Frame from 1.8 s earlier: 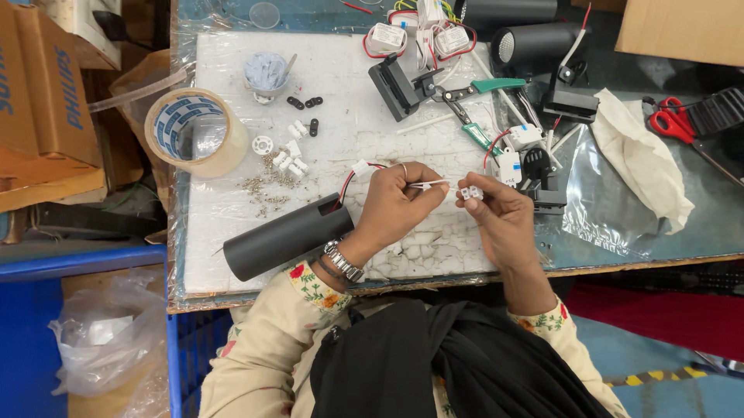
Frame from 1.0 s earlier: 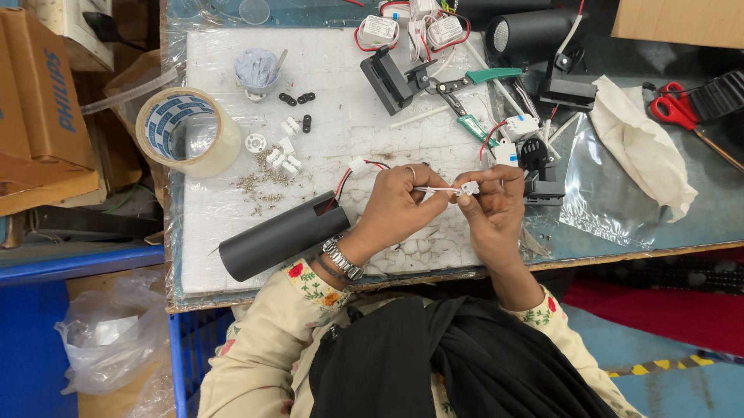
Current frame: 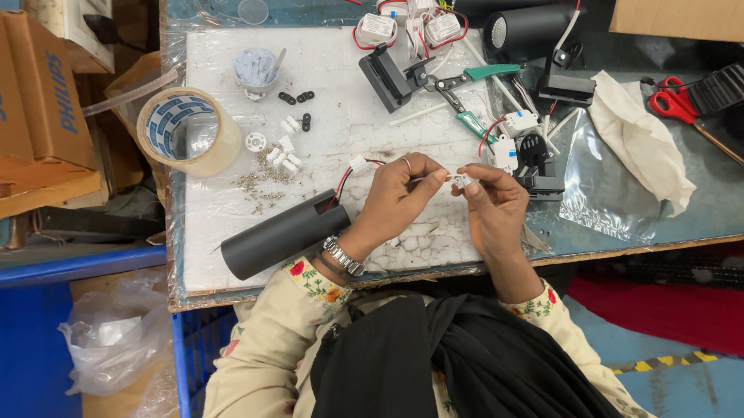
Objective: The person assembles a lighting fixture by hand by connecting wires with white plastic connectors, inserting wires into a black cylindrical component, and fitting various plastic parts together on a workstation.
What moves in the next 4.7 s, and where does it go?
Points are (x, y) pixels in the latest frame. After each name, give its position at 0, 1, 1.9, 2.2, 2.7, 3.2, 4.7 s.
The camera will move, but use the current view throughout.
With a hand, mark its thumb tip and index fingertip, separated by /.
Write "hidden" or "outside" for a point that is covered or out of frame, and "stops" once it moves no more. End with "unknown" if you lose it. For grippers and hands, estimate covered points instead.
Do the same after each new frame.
small white terminal connector: (462, 180) (461, 183) (462, 183) (462, 184) (478, 210) stops
left hand: (443, 175)/(443, 179) (446, 183)/(442, 186) (450, 186)/(440, 190) (450, 188)/(440, 190) (466, 229)/(497, 178) (460, 226)/(480, 192) (457, 205)/(446, 207)

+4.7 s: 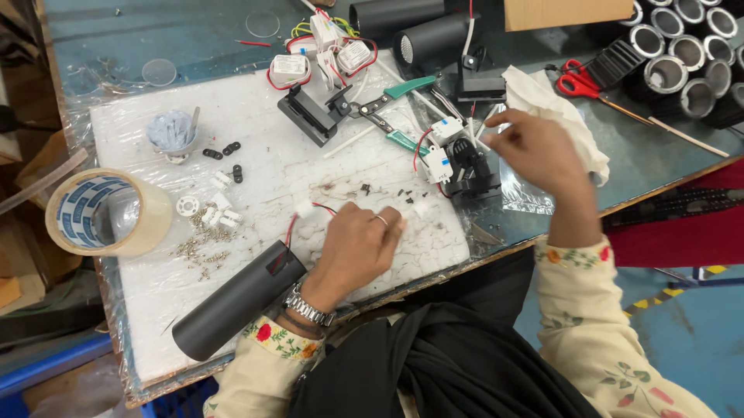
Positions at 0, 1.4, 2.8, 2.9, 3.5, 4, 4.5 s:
black mounting bracket with round cap: (470, 172) (482, 207) (468, 225) (469, 228) (473, 235) hidden hidden
small white terminal connector: (421, 209) (270, 220) (404, 194) (401, 185) (416, 191) stops
left hand: (401, 221)/(392, 225) (267, 223)/(264, 193) (407, 207)/(393, 194) (412, 197)/(398, 185) (422, 199)/(406, 187) (420, 207)/(406, 190) (418, 205)/(407, 192)
right hand: (488, 141)/(492, 127) (477, 162)/(481, 160) (427, 188)/(430, 183) (429, 191)/(430, 184) (426, 197)/(426, 192) stops

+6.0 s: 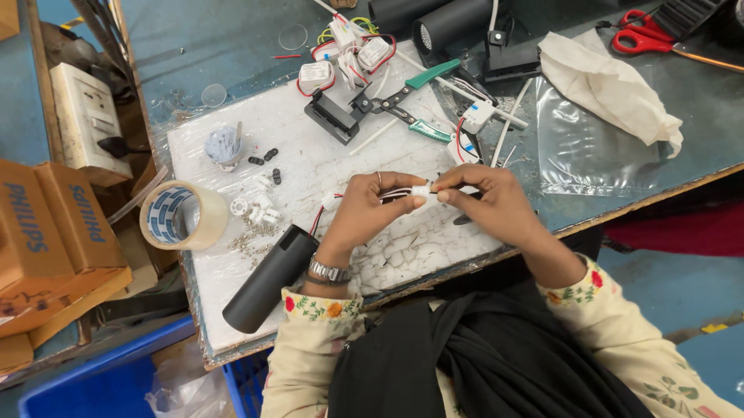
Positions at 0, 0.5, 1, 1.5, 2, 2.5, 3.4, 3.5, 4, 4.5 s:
black mounting bracket with round cap: (479, 217) (492, 210) (487, 208) (480, 210) (447, 216) stops
small white terminal connector: (421, 190) (421, 186) (420, 184) (416, 174) (410, 167) (407, 167) (409, 170) (406, 168) (405, 163) (411, 166)
left hand: (423, 201)/(423, 184) (416, 184)/(419, 171) (414, 182)/(419, 171) (405, 172)/(409, 162) (398, 161)/(396, 162) (394, 161)/(392, 163) (399, 165)/(404, 166) (402, 169)/(405, 173) (414, 169)/(416, 171) (406, 162)/(412, 172)
right hand: (442, 196)/(437, 189) (445, 175)/(437, 190) (438, 186)/(428, 164) (429, 182)/(430, 163) (423, 164)/(421, 160) (417, 184)/(420, 174) (419, 177)/(422, 165) stops

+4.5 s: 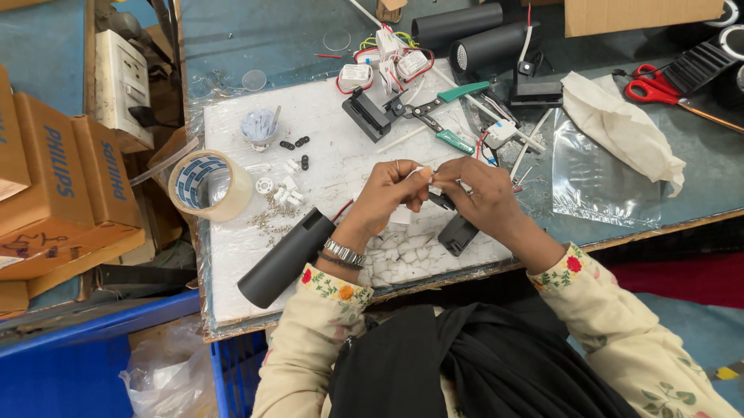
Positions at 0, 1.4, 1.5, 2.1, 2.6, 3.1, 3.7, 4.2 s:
black cylindrical lamp housing: (286, 258) (286, 267) (287, 269) (287, 246) (371, 255) (310, 312) stops
black mounting bracket with round cap: (457, 229) (451, 215) (449, 213) (506, 165) (556, 149) (562, 160) (606, 161) (589, 209)
small white terminal connector: (430, 178) (415, 146) (415, 146) hidden hidden hidden hidden hidden
white LED driver box with wires: (401, 215) (401, 215) (401, 215) (380, 142) (417, 151) (397, 185) (362, 189) (302, 162)
left hand: (427, 174)/(430, 184) (334, 260)/(306, 207) (333, 264)/(307, 212) (342, 258)/(283, 200) (418, 267)/(357, 208) (361, 266)/(287, 135) (411, 219)/(384, 188) (257, 134)/(310, 114)
right hand: (439, 185)/(443, 179) (456, 201)/(465, 160) (443, 227)/(460, 184) (476, 196)/(518, 140) (519, 212)/(580, 131) (568, 240)/(583, 124) (636, 238)/(606, 130) (634, 248)/(594, 194)

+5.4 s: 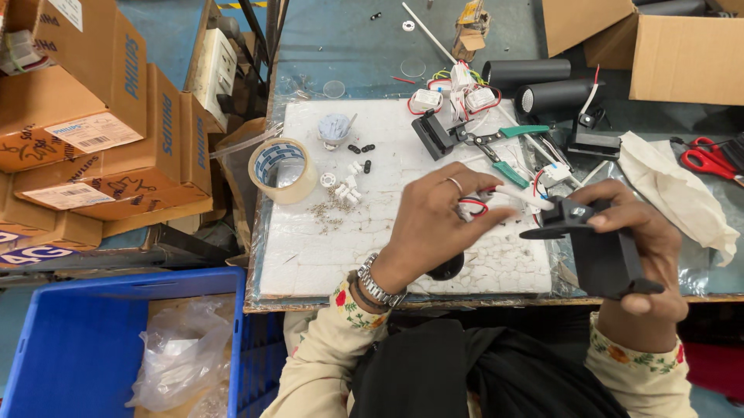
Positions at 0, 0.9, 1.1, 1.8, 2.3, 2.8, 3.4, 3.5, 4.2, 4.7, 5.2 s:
black mounting bracket with round cap: (599, 246) (476, 247) (489, 236) (492, 197) (493, 186) (486, 180) (472, 185) (470, 188) (471, 199) (464, 204) (480, 203)
white LED driver box with wires: (471, 207) (439, 201) (439, 215) (465, 234) (463, 228) (467, 224) (449, 231) (444, 230) (437, 226) (437, 229) (450, 225)
left hand: (515, 213)/(496, 182) (480, 194)/(472, 174) (458, 210)/(462, 186) (457, 248)/(470, 210) (470, 245)/(459, 212) (469, 253)/(467, 216) (456, 254)/(453, 225) (453, 247)/(450, 223) (452, 241)/(438, 217) (439, 232)/(436, 219) (448, 234)/(452, 214)
right hand: (633, 300)/(592, 229) (443, 282)/(511, 232) (454, 261)/(523, 222) (502, 239)/(502, 191) (506, 225)/(496, 188) (494, 216)/(491, 178) (480, 223)/(479, 178) (481, 223)/(475, 181) (485, 232)/(478, 188) (474, 241)/(474, 191) (493, 240)/(487, 196)

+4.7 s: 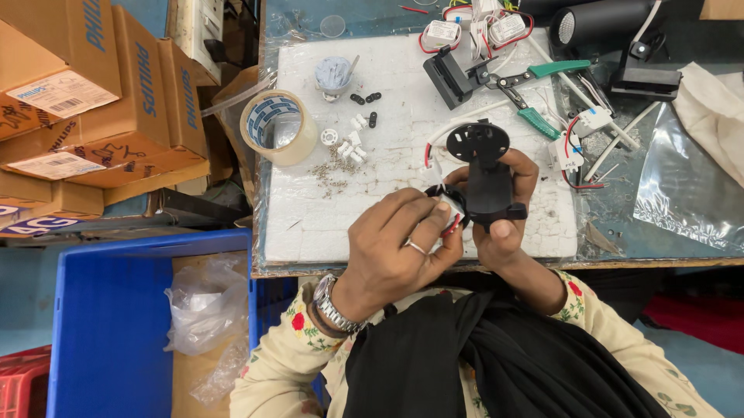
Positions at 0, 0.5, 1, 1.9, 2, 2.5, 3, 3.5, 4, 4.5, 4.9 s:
black cylindrical lamp housing: (449, 207) (449, 207) (449, 207) (449, 207) (449, 207) (449, 207) (449, 207) (449, 207) (470, 210) (472, 228) (451, 220)
black mounting bracket with round cap: (486, 174) (507, 171) (503, 164) (493, 170) (492, 170) (495, 169) (551, 175) (565, 201) (574, 205) (551, 159) (519, 155)
white LED driver box with wires: (448, 216) (465, 211) (471, 220) (456, 223) (455, 223) (459, 215) (453, 211) (452, 204) (454, 209) (456, 213) hidden
left hand: (451, 218)/(446, 205) (462, 220)/(466, 199) (450, 229)/(480, 220) (432, 233)/(455, 225) (435, 234)/(456, 227) (446, 259)/(459, 216) (455, 255)/(448, 226) (465, 259)/(456, 228) (453, 257)/(437, 233) (497, 240)/(464, 176) (492, 199)/(469, 154)
right hand: (496, 224)/(500, 154) (520, 221)/(517, 158) (524, 210)/(517, 148) (527, 207)/(507, 152) (527, 206)/(507, 152) (533, 204)/(507, 148) (596, 212)/(588, 119) (608, 236)/(570, 171) (604, 232)/(556, 172) (597, 151)/(525, 138) (504, 138)/(518, 75)

